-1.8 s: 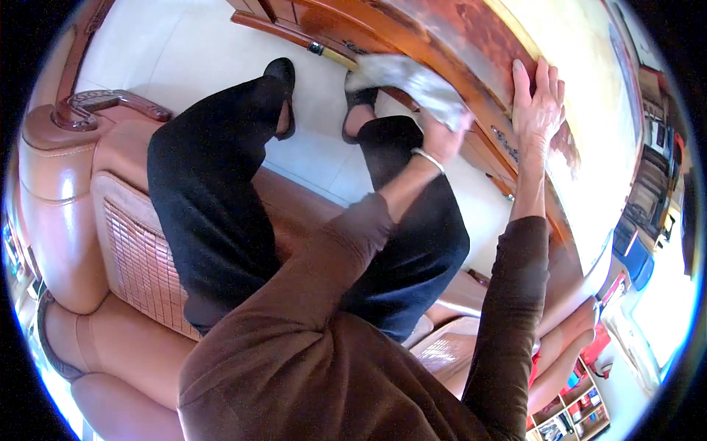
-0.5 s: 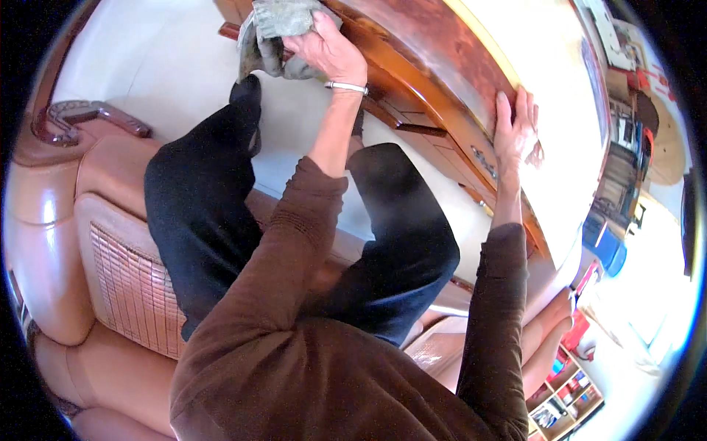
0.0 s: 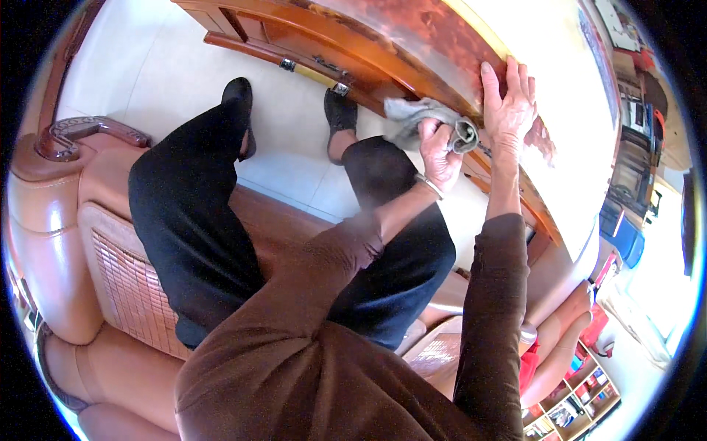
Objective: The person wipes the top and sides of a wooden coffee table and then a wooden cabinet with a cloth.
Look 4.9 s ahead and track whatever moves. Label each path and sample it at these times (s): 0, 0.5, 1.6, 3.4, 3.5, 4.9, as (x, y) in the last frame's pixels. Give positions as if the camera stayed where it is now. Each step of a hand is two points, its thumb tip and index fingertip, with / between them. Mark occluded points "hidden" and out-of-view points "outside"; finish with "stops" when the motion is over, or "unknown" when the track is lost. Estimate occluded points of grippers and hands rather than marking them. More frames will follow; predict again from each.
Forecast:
grey cleaning cloth: (429, 121) (347, 84) (189, 16) (231, 52) (236, 53) (391, 135)
left hand: (458, 132)/(447, 117) (373, 81)/(366, 73) outside (237, 42)/(240, 49) (247, 45)/(249, 52) (375, 121)/(389, 115)
right hand: (480, 67)/(511, 58) (490, 70)/(514, 60) (502, 82)/(520, 71) (529, 98)/(527, 92) (530, 98)/(526, 93) (525, 96)/(535, 80)

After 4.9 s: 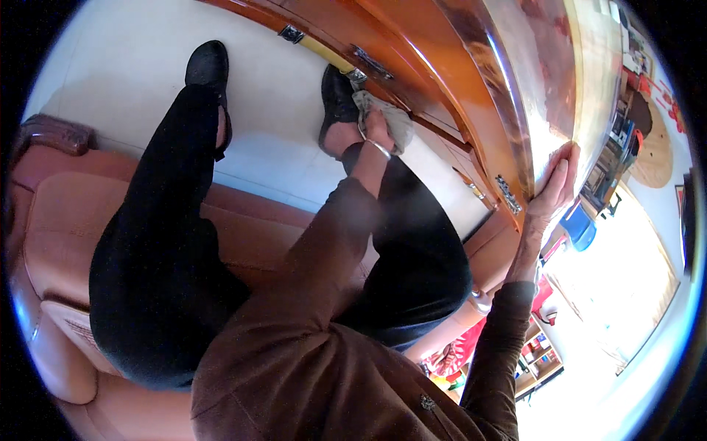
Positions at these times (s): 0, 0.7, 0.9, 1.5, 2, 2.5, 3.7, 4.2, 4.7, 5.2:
grey cleaning cloth: (387, 119) (446, 130) (447, 117) outside (271, 24) (331, 74) (391, 81) (419, 146) outside (398, 104)
left hand: (371, 101)/(387, 95) (424, 93)/(444, 92) (416, 83)/(429, 79) outside (293, 14)/(314, 27) (385, 87)/(378, 86) (462, 135)/(467, 121) (442, 150)/(437, 144) outside (450, 124)/(455, 112)
right hand: (561, 161)/(574, 146) (554, 144)/(566, 132) (554, 145)/(564, 132) (557, 151)/(566, 138) (553, 153)/(569, 143) (565, 165)/(573, 149) (566, 163)/(574, 146) (560, 153)/(566, 142) (562, 161)/(568, 145) (565, 163)/(572, 147)

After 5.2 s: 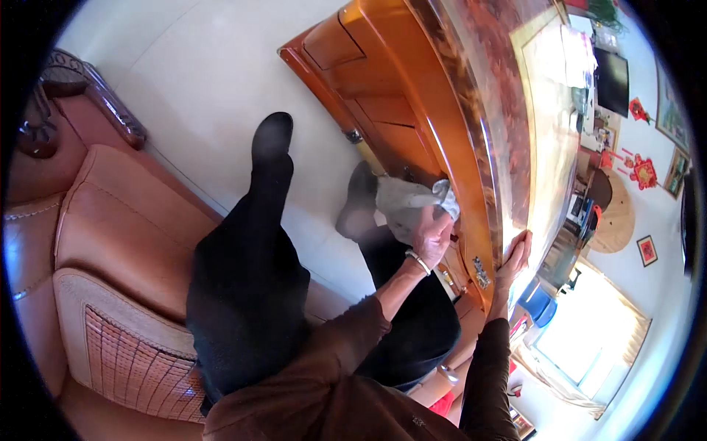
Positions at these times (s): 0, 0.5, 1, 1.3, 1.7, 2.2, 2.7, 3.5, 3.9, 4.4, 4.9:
grey cleaning cloth: (413, 203) (334, 88) (352, 94) (311, 98) (353, 148) (313, 97) (333, 133) (391, 208) (418, 211) (427, 284) (439, 273)
left hand: (447, 219)/(452, 212) (375, 93)/(376, 111) (388, 103)/(387, 105) (338, 97)/(335, 101) (376, 154)/(374, 161) (351, 122)/(337, 116) (371, 146)/(355, 144) (406, 204)/(401, 203) (435, 205)/(431, 196) (396, 174)/(384, 173) (362, 123)/(365, 121)
right hand: (523, 244)/(528, 232) (523, 245)/(527, 232) (524, 245)/(527, 232) (524, 246)/(530, 232) (523, 242)/(531, 230) (521, 247)/(531, 236) (518, 240)/(527, 228) (513, 230)/(524, 223) (502, 216)/(516, 210) (443, 283)/(456, 266) (449, 277)/(459, 260)

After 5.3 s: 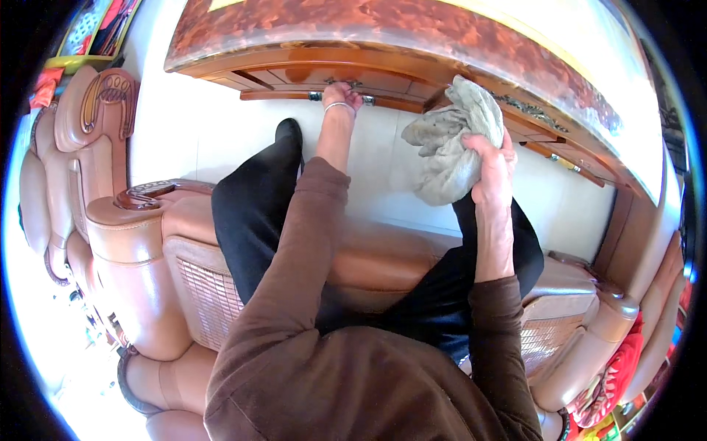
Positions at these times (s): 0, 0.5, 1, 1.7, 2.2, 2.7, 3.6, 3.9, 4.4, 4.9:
grey cleaning cloth: (453, 141) (447, 131) (402, 110) (278, 106) (448, 125) (278, 89) (493, 106) (453, 116) (457, 122) (336, 91)
wooden tool drawer with metal handle: (342, 84) (338, 109) (337, 108) (361, 106) (341, 100) (336, 110) (342, 113) (349, 114) (349, 109) (337, 116)
left hand: (342, 84)/(346, 85) (333, 118)/(339, 120) (334, 116)/(356, 126) (343, 118)/(365, 129) (341, 114)/(362, 121) (349, 119)/(365, 131) (342, 134)/(362, 151) (343, 135)/(366, 150) (346, 135)/(366, 151) (352, 134)/(373, 149)
right hand: (471, 135)/(483, 110) (442, 127)/(459, 100) (383, 120)/(400, 101) (282, 119)/(265, 104) (469, 151)/(456, 117) (307, 87)/(283, 79) (484, 111)/(485, 100) (475, 121)/(461, 99) (468, 96)/(471, 96) (345, 56)/(345, 55)

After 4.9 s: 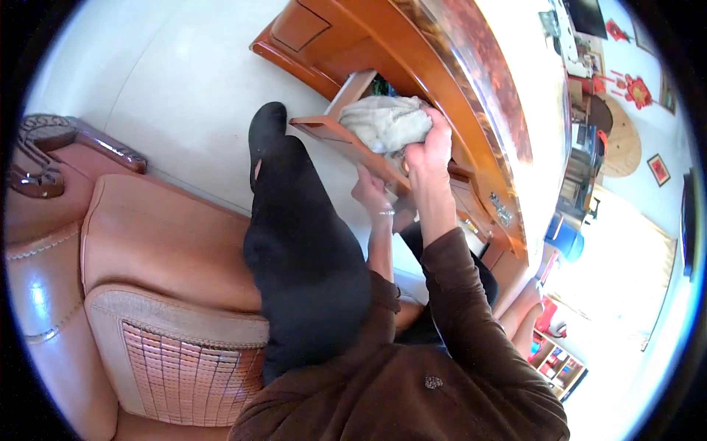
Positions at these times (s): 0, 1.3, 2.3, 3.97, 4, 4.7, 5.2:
grey cleaning cloth: (384, 121) (462, 278) (453, 192) (429, 182) (430, 183) (426, 185) (453, 195)
wooden tool drawer with metal handle: (353, 138) (386, 123) (448, 158) stops
left hand: (354, 162)/(372, 186) (373, 109)/(378, 128) (483, 168)/(505, 149) (490, 132)/(522, 132) (491, 130)/(523, 130) (489, 133)/(526, 131) (492, 129)/(528, 120)
right hand: (427, 104)/(421, 99) (485, 290)/(481, 265) (473, 208)/(471, 194) (435, 177)/(432, 175) (434, 180)/(431, 174) (430, 180)/(426, 177) (451, 201)/(447, 194)

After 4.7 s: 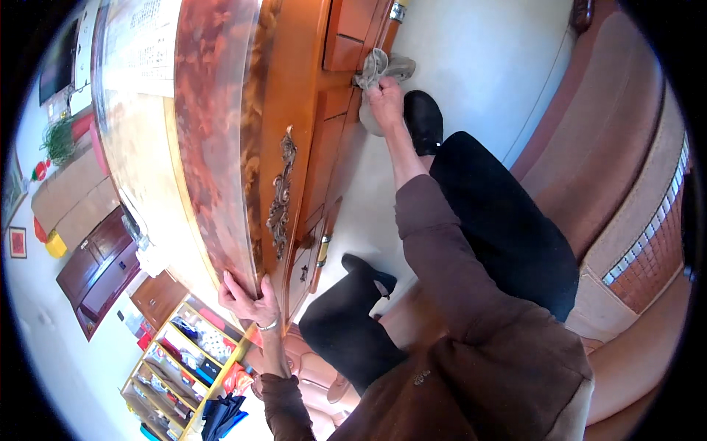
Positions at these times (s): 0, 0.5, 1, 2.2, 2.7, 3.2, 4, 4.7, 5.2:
grey cleaning cloth: (380, 77) (362, 84) (359, 118) outside (359, 27) (345, 204) (392, 316) (439, 188) (367, 163)
plain wooden table door panel: (329, 152) (329, 167) (321, 155) (323, 168) stops
left hand: (263, 276)/(225, 272) (258, 273)/(220, 271) (257, 275)/(219, 273) (263, 276)/(225, 275) (275, 254)/(239, 253) (271, 215)/(238, 206) (363, 335)/(367, 275) (417, 208)/(415, 142) (322, 167)/(288, 122)
right hand: (368, 84)/(369, 79) (369, 99)/(366, 89) (360, 135)/(358, 126) unknown

